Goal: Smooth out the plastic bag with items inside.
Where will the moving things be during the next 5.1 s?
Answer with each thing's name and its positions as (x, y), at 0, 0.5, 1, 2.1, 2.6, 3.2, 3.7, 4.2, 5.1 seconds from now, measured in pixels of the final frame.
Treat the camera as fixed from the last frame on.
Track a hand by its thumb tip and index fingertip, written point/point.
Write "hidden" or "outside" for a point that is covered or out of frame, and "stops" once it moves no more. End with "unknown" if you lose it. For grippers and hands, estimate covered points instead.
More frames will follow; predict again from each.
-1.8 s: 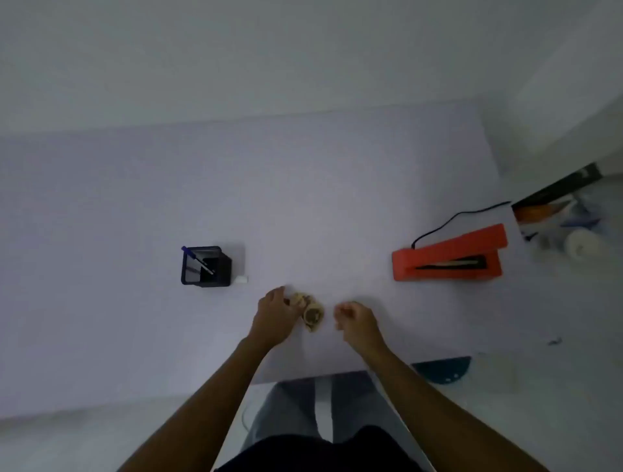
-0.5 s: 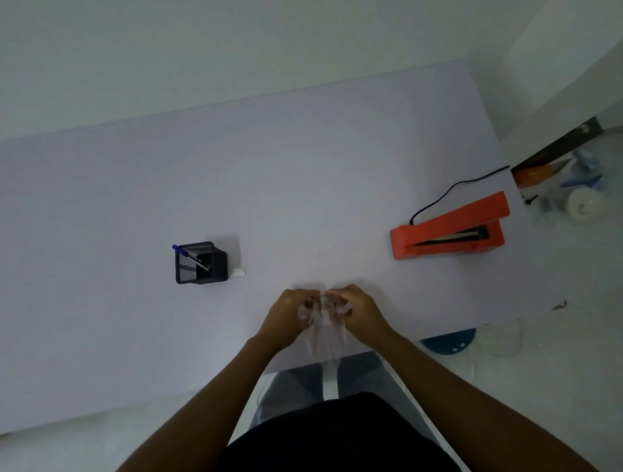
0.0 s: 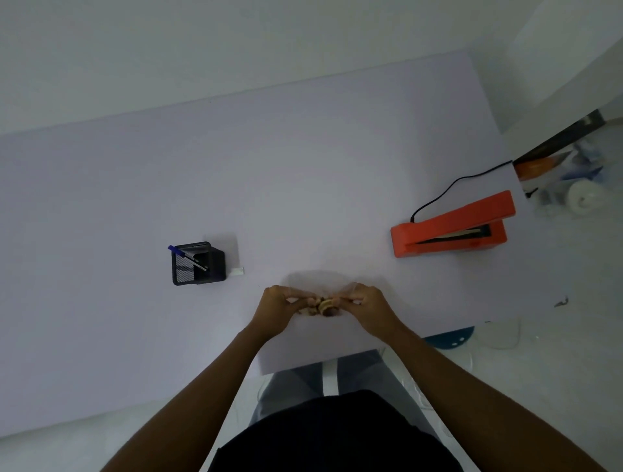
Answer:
clear plastic bag with dried pieces: (324, 305) (329, 296) (331, 298) (332, 289) (332, 284) (331, 286) (334, 280) (329, 283) (329, 285)
left hand: (310, 299)/(314, 294) (311, 296)/(313, 297) (316, 294)/(308, 306) (311, 291)/(317, 290) (358, 319)/(334, 300) (373, 329)/(347, 292) (374, 330)/(349, 296) (373, 324)/(349, 295) (366, 323)/(348, 295)
right hand: (332, 297)/(339, 302) (350, 298)/(348, 301) (345, 302)/(353, 310) (350, 299)/(358, 302) (359, 283)/(360, 294) (345, 269)/(331, 282) (353, 233)/(341, 240) (333, 267)/(326, 278) (320, 257)/(313, 270)

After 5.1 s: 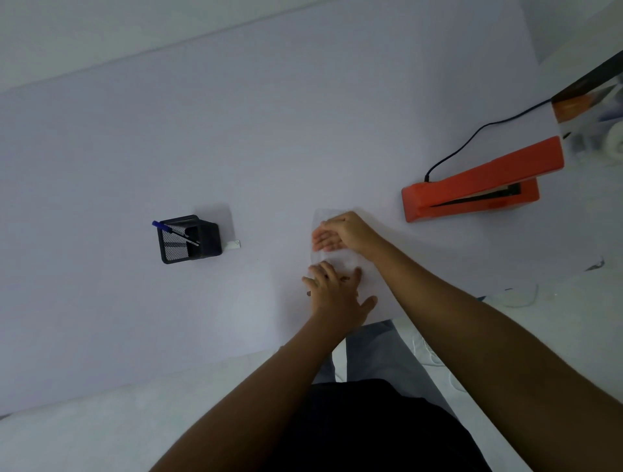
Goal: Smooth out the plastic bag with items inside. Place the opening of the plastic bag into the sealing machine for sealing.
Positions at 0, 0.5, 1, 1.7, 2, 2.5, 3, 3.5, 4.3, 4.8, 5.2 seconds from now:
clear plastic bag with dried pieces: (334, 255) (335, 250) (335, 252) (333, 267) (351, 262) (453, 247) (489, 232) (479, 234) (485, 232) stops
left hand: (375, 295)/(355, 265) (375, 295)/(355, 266) (375, 295)/(355, 264) (323, 263)/(296, 238) (339, 253)/(341, 256) (440, 236)/(448, 245) (467, 208)/(468, 217) (450, 210)/(451, 213) (457, 204)/(461, 210) stops
right hand: (322, 225)/(315, 239) (333, 188)/(320, 196) (357, 239)/(369, 224) (347, 246)/(350, 245) (370, 255)/(371, 253) (485, 237)/(476, 240) (511, 207)/(505, 211) (500, 203)/(495, 209) (502, 206)/(500, 213) stops

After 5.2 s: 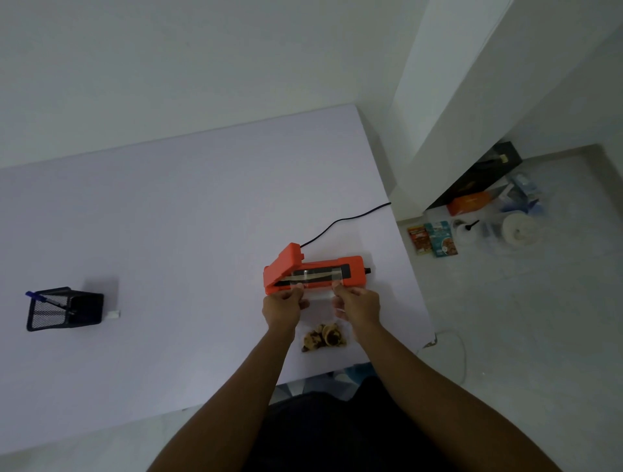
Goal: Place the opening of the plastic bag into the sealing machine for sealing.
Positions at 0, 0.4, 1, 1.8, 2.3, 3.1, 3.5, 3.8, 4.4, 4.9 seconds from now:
right hand: (334, 286)/(335, 295) (335, 285)/(336, 295) (347, 284)/(348, 297) (292, 252)/(304, 246) (345, 256)/(364, 249) (350, 262)/(375, 266) stops

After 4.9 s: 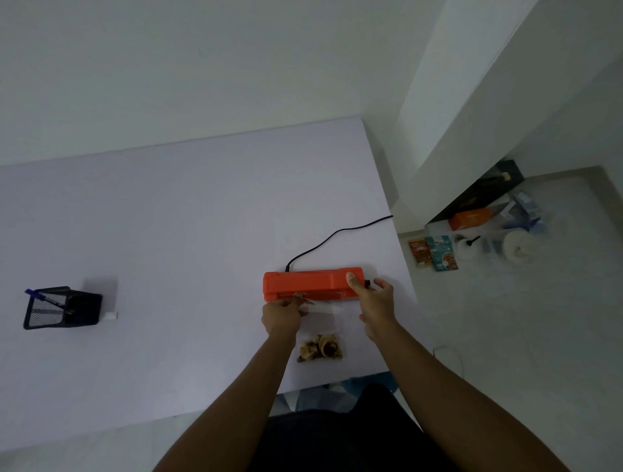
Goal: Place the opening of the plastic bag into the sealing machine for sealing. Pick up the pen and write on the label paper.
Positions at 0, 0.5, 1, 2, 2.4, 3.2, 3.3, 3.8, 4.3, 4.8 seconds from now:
clear plastic bag with dried pieces: (320, 325) (320, 326) (316, 327) (317, 323) (321, 321) (319, 318) (305, 328) (168, 348) (114, 319) (98, 324)
left hand: (297, 295)/(300, 303) (298, 292)/(300, 302) (298, 291)/(297, 300) (292, 293)/(301, 304) (297, 287)/(302, 290) (299, 297)/(307, 300) (284, 303)/(292, 307) (171, 327)/(182, 326) (144, 302)/(153, 305) (117, 312)/(123, 309)
right hand: (349, 274)/(372, 280) (349, 273)/(376, 279) (324, 272)/(326, 268) (346, 295)/(353, 270) (348, 295)/(352, 271) (350, 300)/(352, 283) (343, 316)/(333, 298) (235, 365)/(227, 341) (198, 323)/(194, 319) (174, 311)/(191, 301)

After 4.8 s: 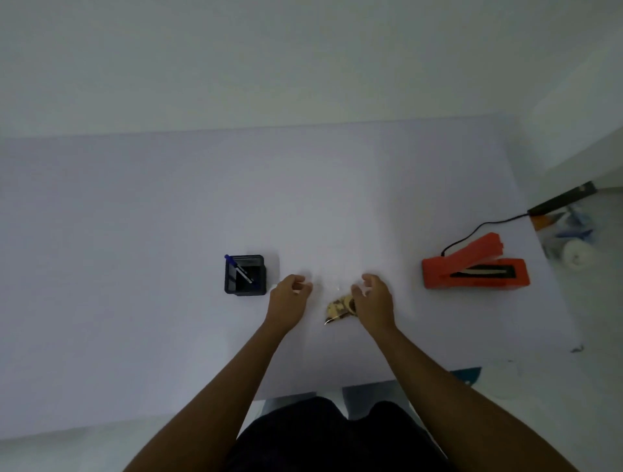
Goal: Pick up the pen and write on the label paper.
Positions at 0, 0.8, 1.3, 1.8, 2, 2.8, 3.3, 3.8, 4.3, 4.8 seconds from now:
clear plastic bag with dried pieces: (339, 290) (313, 285) (285, 280) stops
blue marker pen: (238, 269) (237, 267) (250, 232) (296, 244) (290, 239) (287, 255) (327, 251) (306, 267) (309, 274) (308, 275)
small blue pen cap: hidden hidden (273, 206) (265, 255) (259, 251) (269, 275) (253, 286) (242, 294) (238, 304) hidden
left hand: (308, 282)/(304, 281) (225, 285)/(229, 296) (214, 261)/(214, 274) (216, 243)/(206, 244) (259, 255)/(254, 245) (263, 269)/(261, 292) (275, 291)/(265, 300) (238, 292)/(237, 302) (241, 306)/(233, 301) (264, 287)/(265, 284)
right hand: (354, 286)/(361, 278) (250, 283)/(234, 272) (266, 242)/(255, 216) (286, 226)/(274, 251) (280, 220)/(269, 245) (279, 249)/(280, 260) (314, 252)/(316, 254) (297, 259)/(295, 272) (301, 265)/(298, 280) (298, 263)/(288, 276)

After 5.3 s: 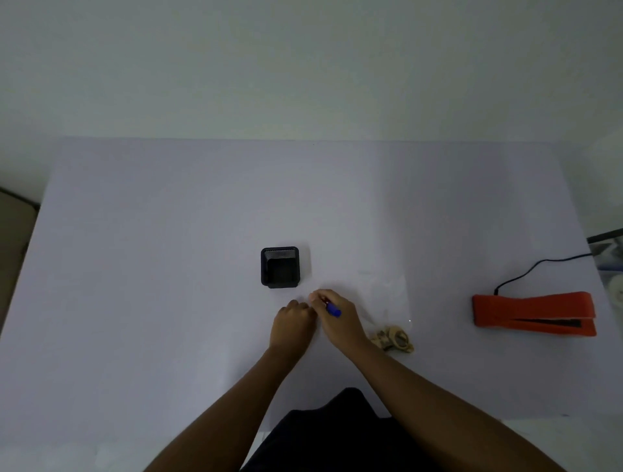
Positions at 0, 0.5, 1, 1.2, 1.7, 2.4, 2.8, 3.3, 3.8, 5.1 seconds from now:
blue marker pen: (329, 307) (330, 318) (333, 322) (333, 322) (331, 320) (331, 320) (331, 320) (335, 320) (335, 325) (334, 329)
left hand: (310, 325)/(310, 326) (310, 338)/(313, 329) (311, 328)/(313, 322) (311, 330)/(313, 323) (312, 334)/(312, 331) (314, 328)/(314, 324) (315, 328)/(314, 324) (313, 325)/(312, 327) (314, 326)/(314, 327) (312, 331)/(312, 328)
right hand: (313, 296)/(311, 299) (314, 305)/(315, 319) (318, 311)/(322, 329) (319, 310)/(320, 327) (319, 307)/(319, 322) (319, 308)/(320, 323) (320, 308)/(320, 323) (324, 309)/(326, 325) (325, 313)/(325, 327) (323, 315)/(322, 329)

